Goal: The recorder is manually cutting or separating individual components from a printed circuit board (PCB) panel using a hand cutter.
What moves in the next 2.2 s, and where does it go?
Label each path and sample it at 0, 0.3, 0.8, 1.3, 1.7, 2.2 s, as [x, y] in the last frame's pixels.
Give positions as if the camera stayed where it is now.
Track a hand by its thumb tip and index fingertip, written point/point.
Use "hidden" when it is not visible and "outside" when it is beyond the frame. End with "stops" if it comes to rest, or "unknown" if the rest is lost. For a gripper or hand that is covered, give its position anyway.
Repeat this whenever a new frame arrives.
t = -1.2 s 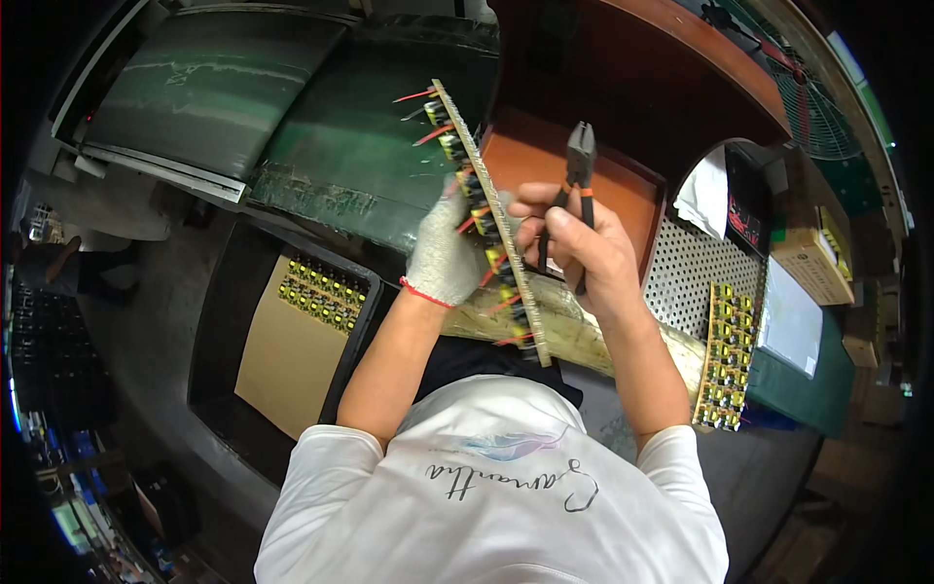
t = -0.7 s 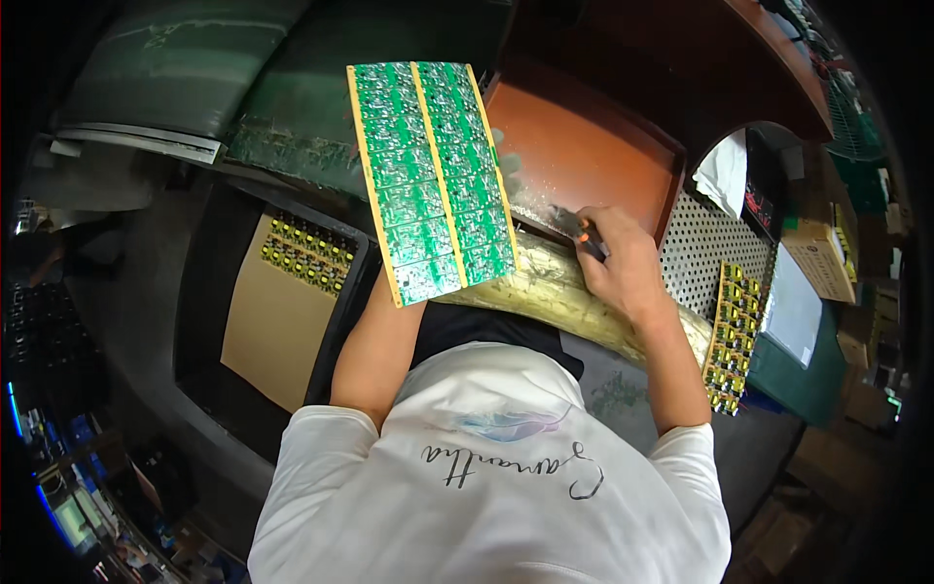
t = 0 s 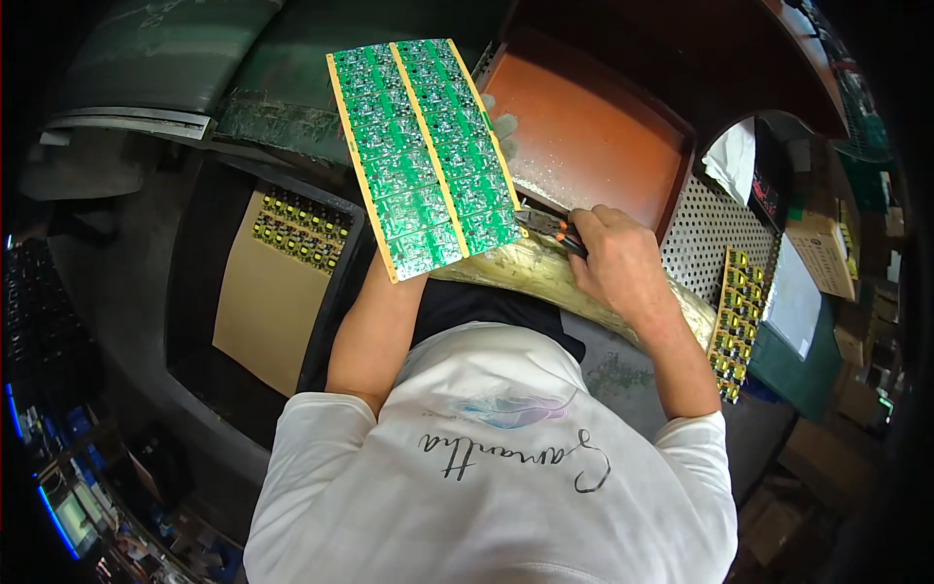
black and orange hand cutter: [563, 232] [564, 231] [566, 225] [562, 206] [551, 201] [547, 195]
left hand: [391, 119]/[467, 92] [405, 114]/[479, 97] stops
right hand: [581, 253]/[588, 237] [582, 254]/[590, 241] [583, 252]/[590, 237] [577, 233]/[576, 207] [572, 221]/[572, 198] [569, 216]/[569, 194]

